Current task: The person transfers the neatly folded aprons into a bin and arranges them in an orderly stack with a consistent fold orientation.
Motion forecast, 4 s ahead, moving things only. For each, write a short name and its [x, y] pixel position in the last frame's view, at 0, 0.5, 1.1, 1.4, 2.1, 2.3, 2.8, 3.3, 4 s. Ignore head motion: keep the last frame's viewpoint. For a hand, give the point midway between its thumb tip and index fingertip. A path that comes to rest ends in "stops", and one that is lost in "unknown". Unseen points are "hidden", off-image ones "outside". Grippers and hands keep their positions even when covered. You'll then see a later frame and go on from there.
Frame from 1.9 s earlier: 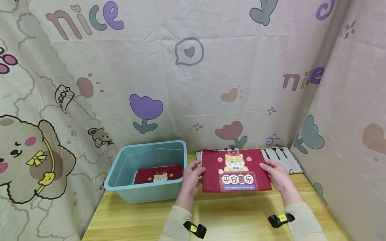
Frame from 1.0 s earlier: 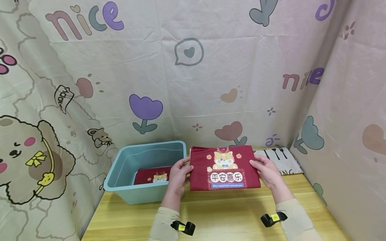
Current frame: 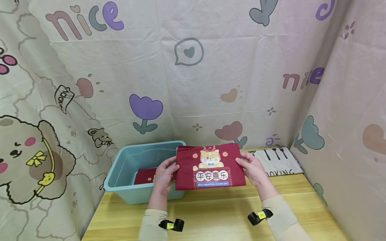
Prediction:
folded red apron with cartoon dog print: [210, 167] [204, 167] [197, 166] [194, 167] [184, 166] [181, 164] [172, 163] [166, 162] [158, 161]
left hand: [173, 162] [167, 162] [161, 162] [157, 163] [148, 162] [145, 162] [138, 160] [131, 158] [125, 157]
right hand: [234, 158] [228, 157] [221, 157] [218, 157] [208, 155] [204, 155] [196, 152] [189, 151] [182, 150]

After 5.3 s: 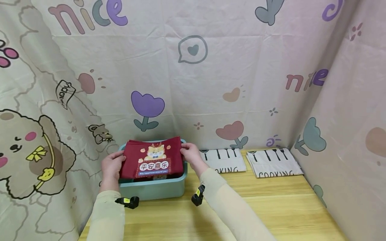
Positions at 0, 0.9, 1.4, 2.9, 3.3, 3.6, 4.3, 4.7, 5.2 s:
folded red apron with cartoon dog print: [153, 158] [161, 171] stops
left hand: [118, 155] [116, 157] [119, 157] [141, 159] [149, 159] [157, 162] [174, 164] [182, 165] [193, 166]
right hand: [175, 148] [179, 148] [182, 149] [200, 156] [204, 159] [207, 162] [216, 165] [220, 165] [224, 165]

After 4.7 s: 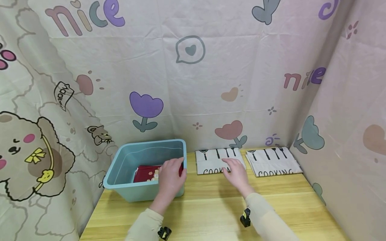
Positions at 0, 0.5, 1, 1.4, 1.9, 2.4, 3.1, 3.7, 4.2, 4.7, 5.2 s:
folded white apron with COOKING utensil print: [220, 161] [220, 161] [220, 161] [220, 161] [220, 161] [220, 161] [220, 158] [221, 163] [223, 169] [225, 174] [225, 178]
left hand: [181, 165] [192, 166] [201, 172] [203, 178] [204, 186] [203, 191] [202, 191] [201, 193] [200, 190] [199, 184] [198, 181]
right hand: [220, 165] [223, 165] [226, 165] [227, 168] [226, 169] [225, 172] [223, 174] [224, 178] [227, 183] [229, 188] [230, 193]

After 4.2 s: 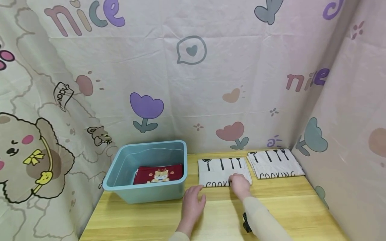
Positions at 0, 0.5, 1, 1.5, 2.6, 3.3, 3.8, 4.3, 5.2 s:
folded white apron with COOKING utensil print: [224, 172] [226, 177] [226, 181] [227, 186] stops
left hand: [200, 192] [199, 186] [199, 184] [198, 182] [197, 182] [196, 181] [195, 181] [194, 182] [196, 184]
right hand: [228, 185] [230, 190] [231, 195] [232, 202] [232, 194] [244, 183] [251, 183] stops

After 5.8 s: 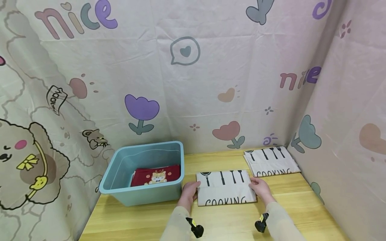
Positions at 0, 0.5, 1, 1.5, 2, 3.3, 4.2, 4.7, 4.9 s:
folded white apron with COOKING utensil print: [226, 187] [225, 188] [225, 188] [225, 187] [227, 185] [231, 181] [233, 176] [235, 173] [234, 171]
left hand: [195, 184] [195, 184] [195, 185] [194, 187] [195, 185] [198, 180] [199, 176] [200, 172] [200, 170]
right hand: [248, 184] [248, 184] [247, 183] [247, 182] [249, 181] [255, 175] [259, 172] [261, 167] [261, 165]

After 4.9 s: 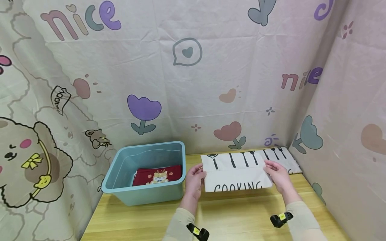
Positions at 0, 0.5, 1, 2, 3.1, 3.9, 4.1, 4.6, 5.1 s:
folded white apron with COOKING utensil print: [236, 171] [233, 167] [228, 165] [216, 164] [201, 163] [193, 163] [191, 163] [185, 164] [178, 164]
left hand: [201, 170] [197, 165] [191, 162] [178, 161] [163, 161] [155, 160] [154, 161] [148, 161] [141, 162]
right hand: [262, 166] [261, 161] [254, 158] [244, 157] [229, 156] [221, 156] [219, 156] [213, 157] [206, 156]

